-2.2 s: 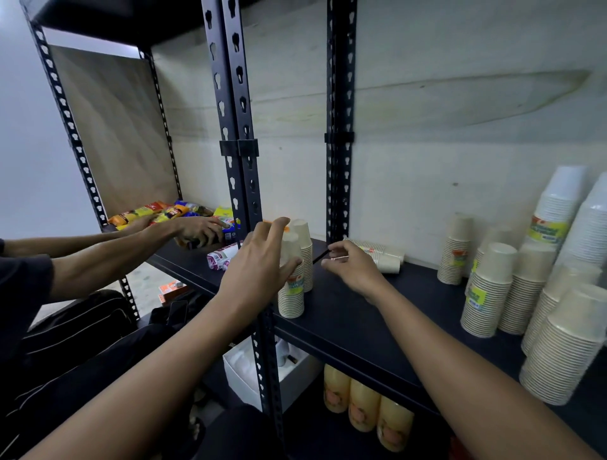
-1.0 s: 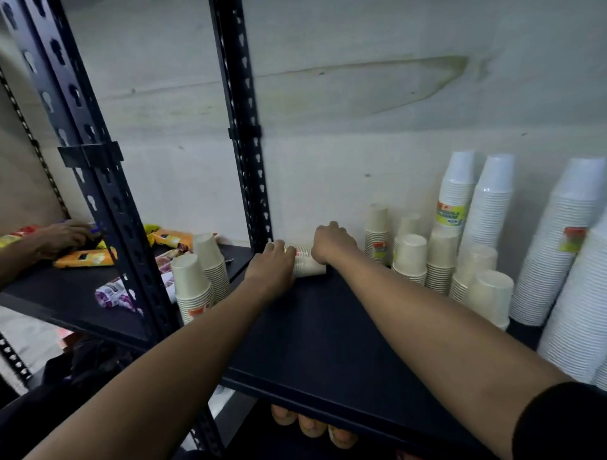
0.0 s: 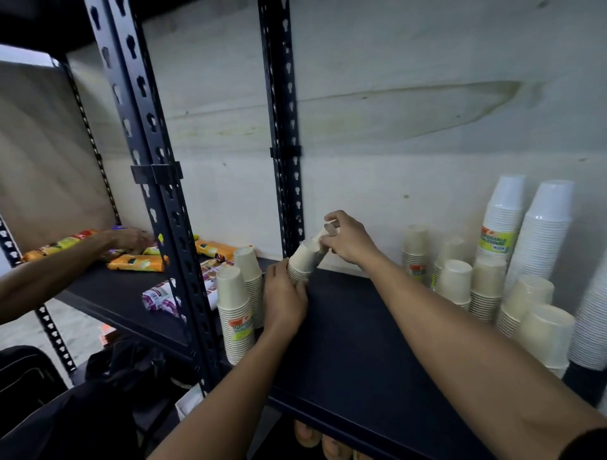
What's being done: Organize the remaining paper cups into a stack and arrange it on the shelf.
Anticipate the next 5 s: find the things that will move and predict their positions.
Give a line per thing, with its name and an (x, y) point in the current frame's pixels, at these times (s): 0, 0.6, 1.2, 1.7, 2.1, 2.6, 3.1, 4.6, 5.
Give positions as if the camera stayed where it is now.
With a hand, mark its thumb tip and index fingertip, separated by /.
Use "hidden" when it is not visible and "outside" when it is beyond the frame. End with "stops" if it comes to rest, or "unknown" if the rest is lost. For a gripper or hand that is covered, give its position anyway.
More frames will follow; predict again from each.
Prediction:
beige paper cup stack: (236, 315) (236, 315) (236, 315) (236, 315) (236, 315) (232, 324) (243, 314) (348, 265) (345, 265)
beige paper cup stack: (251, 284) (251, 284) (251, 284) (251, 284) (251, 284) (248, 289) (250, 277) (368, 268) (368, 267)
beige paper cup stack: (300, 266) (284, 261) (281, 262) (281, 260) (280, 267) stops
beige paper cup stack: (321, 243) (301, 252) (300, 253) stops
left hand: (302, 281)/(288, 260) (291, 268)/(273, 259) (295, 271)/(265, 261) (313, 268)/(287, 250) (276, 336)/(278, 328) (257, 348)/(225, 324) (255, 335)/(227, 312) (347, 289)/(338, 266) (345, 292)/(339, 267)
right hand: (324, 241)/(326, 222) (295, 236)/(301, 222) (291, 236)/(299, 230) (309, 234)/(312, 227) (274, 292)/(280, 276) (255, 307)/(265, 288) (256, 309)/(262, 286) (354, 293)/(385, 276) (359, 290)/(388, 282)

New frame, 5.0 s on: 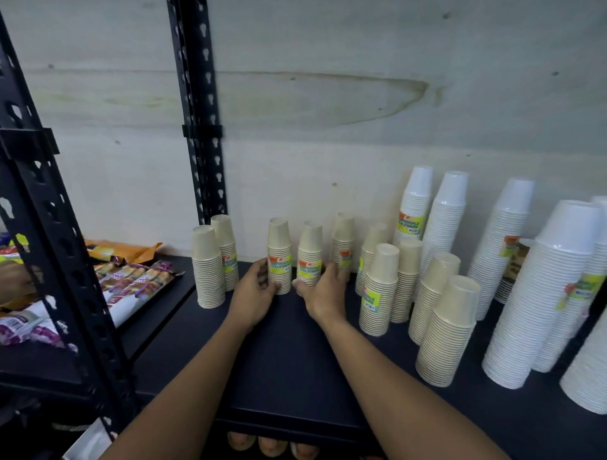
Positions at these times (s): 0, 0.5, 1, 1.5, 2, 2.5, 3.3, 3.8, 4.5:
beige paper cup stack: (279, 256) (281, 256) (284, 254) (284, 253) (304, 249) stops
beige paper cup stack: (309, 256) (305, 258) (308, 256) (309, 256) (332, 248) stops
beige paper cup stack: (208, 267) (208, 267) (208, 267) (208, 267) (208, 267) (208, 267) (219, 267) (282, 281) (284, 277)
beige paper cup stack: (226, 252) (226, 252) (226, 252) (226, 252) (226, 252) (227, 253) (247, 264) (322, 276) (320, 274)
left hand: (279, 284)/(271, 258) (278, 282)/(274, 252) (285, 279)/(276, 260) (282, 283)/(263, 258) (226, 297)/(226, 296) (223, 294)/(185, 277) (239, 289)/(213, 274) (290, 308)/(272, 275) (290, 305)/(265, 284)
right hand: (294, 280)/(321, 268) (300, 285)/(317, 269) (306, 282)/(321, 268) (302, 283)/(326, 266) (261, 286)/(266, 283) (231, 274)/(243, 259) (243, 283)/(253, 261) (312, 294)/(328, 273) (316, 301)/(330, 286)

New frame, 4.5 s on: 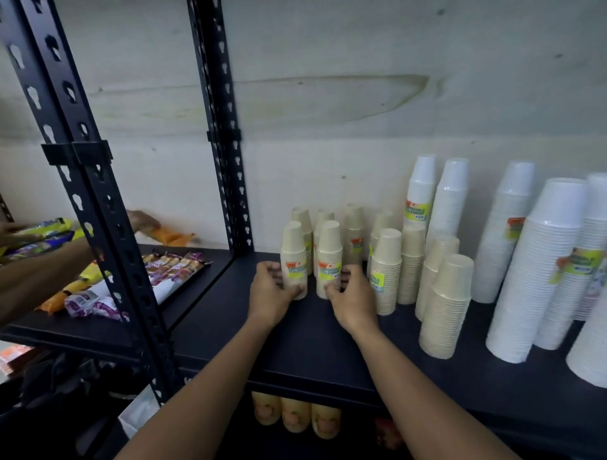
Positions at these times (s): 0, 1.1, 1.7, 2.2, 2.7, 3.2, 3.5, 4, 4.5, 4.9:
beige paper cup stack: (294, 260) (296, 255) (299, 242) stops
beige paper cup stack: (328, 259) (322, 255) (326, 237) stops
beige paper cup stack: (384, 272) (384, 272) (384, 272) (384, 272) (381, 272) (311, 280) (290, 273) (293, 275) (292, 275) (291, 270)
beige paper cup stack: (446, 306) (446, 306) (446, 306) (446, 306) (442, 307) (362, 286) (331, 277) (327, 277) (322, 277) (319, 271)
left hand: (303, 288)/(280, 269) (301, 282)/(287, 260) (341, 315)/(332, 314) (396, 308)/(364, 300) (388, 297)/(369, 279) (324, 307)/(308, 283) (302, 299)/(285, 277) (304, 300)/(287, 276) (290, 307)/(287, 279) (297, 301)/(286, 275)
right hand: (327, 284)/(340, 271) (319, 278)/(334, 265) (354, 336)/(367, 347) (462, 365)/(488, 387) (437, 341)/(450, 309) (349, 314)/(370, 283) (320, 303)/(342, 275) (316, 302)/(339, 274) (321, 307)/(331, 279) (307, 296)/(333, 284)

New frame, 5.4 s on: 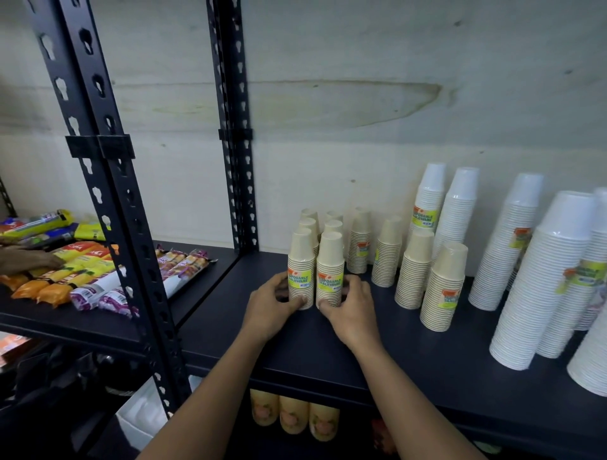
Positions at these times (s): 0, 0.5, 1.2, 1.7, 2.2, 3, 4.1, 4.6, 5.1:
beige paper cup stack: (301, 268) (303, 269) (316, 254) stops
beige paper cup stack: (330, 271) (330, 270) (343, 254) stops
beige paper cup stack: (414, 268) (414, 268) (414, 268) (414, 268) (414, 268) (392, 279) (293, 289) stops
beige paper cup stack: (443, 286) (443, 286) (443, 286) (443, 286) (460, 282) (434, 296) (331, 289) (327, 288) (327, 287)
left hand: (306, 300)/(296, 274) (308, 300)/(297, 278) (331, 326)/(321, 325) (398, 303)/(381, 302) (420, 292)/(400, 272) (393, 303)/(379, 276) (304, 312)/(280, 283) (289, 322)/(284, 290) (293, 319)/(289, 286)
right hand: (319, 300)/(340, 277) (317, 297)/(340, 280) (367, 338)/(389, 340) (433, 317)/(455, 308) (436, 303)/(455, 281) (413, 318)/(430, 289) (319, 311)/(344, 291) (320, 322)/(338, 292) (321, 320)/(337, 296)

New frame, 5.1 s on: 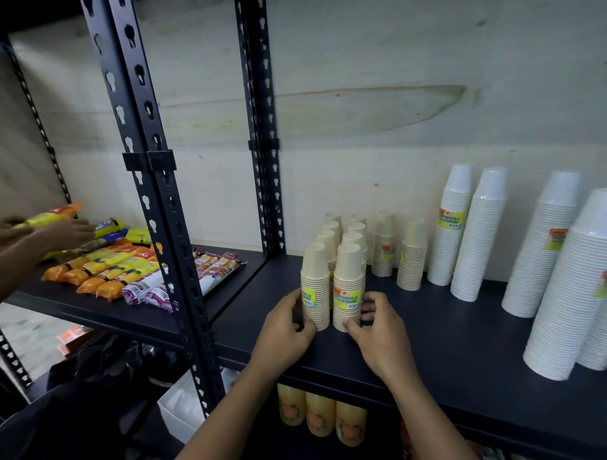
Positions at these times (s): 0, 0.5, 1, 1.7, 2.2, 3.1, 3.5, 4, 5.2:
beige paper cup stack: (315, 286) (318, 284) (318, 284) (319, 256) stops
beige paper cup stack: (348, 287) (346, 287) (346, 288) (348, 258) stops
beige paper cup stack: (384, 245) (384, 245) (384, 245) (384, 245) (384, 245) (407, 259) (392, 286) (301, 315) (307, 301)
beige paper cup stack: (412, 255) (412, 255) (412, 255) (412, 255) (417, 256) (434, 262) (437, 285) (351, 314) (353, 310)
left hand: (317, 318)/(313, 286) (325, 315)/(309, 293) (321, 317)/(305, 298) (414, 294)/(408, 286) (399, 218)/(395, 206) (415, 231)/(412, 214) (406, 249)/(392, 217) (305, 290)/(302, 258) (314, 342)/(297, 309)
right hand: (343, 320)/(359, 297) (343, 320)/(358, 297) (344, 319)/(360, 296) (443, 296)/(452, 301) (427, 257)/(429, 254) (437, 264)/(448, 250) (443, 289)/(453, 269) (350, 325)/(366, 301) (352, 346)/(374, 306)

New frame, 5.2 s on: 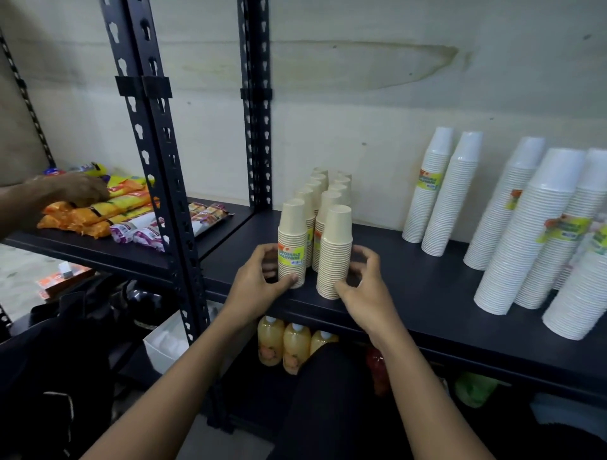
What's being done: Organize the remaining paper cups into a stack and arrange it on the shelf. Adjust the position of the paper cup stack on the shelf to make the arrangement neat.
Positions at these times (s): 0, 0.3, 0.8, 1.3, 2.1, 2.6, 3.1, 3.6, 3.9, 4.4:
beige paper cup stack: (292, 244) (292, 245) (291, 244) (292, 242) (285, 229) stops
beige paper cup stack: (334, 252) (333, 248) (323, 247) (321, 247) (312, 238) stops
tall white cup stack: (451, 193) (451, 193) (451, 193) (451, 193) (451, 193) (451, 193) (451, 193) (452, 196) (450, 196) (439, 196)
left hand: (297, 278)/(282, 249) (298, 277)/(283, 249) (296, 276)/(283, 249) (296, 274)/(286, 249) (293, 285)/(285, 280) (452, 324)/(433, 326) (450, 242)/(440, 237) (421, 219)/(404, 198) (426, 226)/(416, 205) (421, 224)/(408, 205)
right hand: (330, 281)/(352, 247) (312, 280)/(347, 256) (312, 277)/(338, 258) (312, 273)/(338, 255) (337, 288)/(349, 278) (466, 327)/(466, 327) (487, 303)/(483, 295) (434, 230)/(454, 222) (432, 225)/(460, 214) (426, 227)/(447, 219)

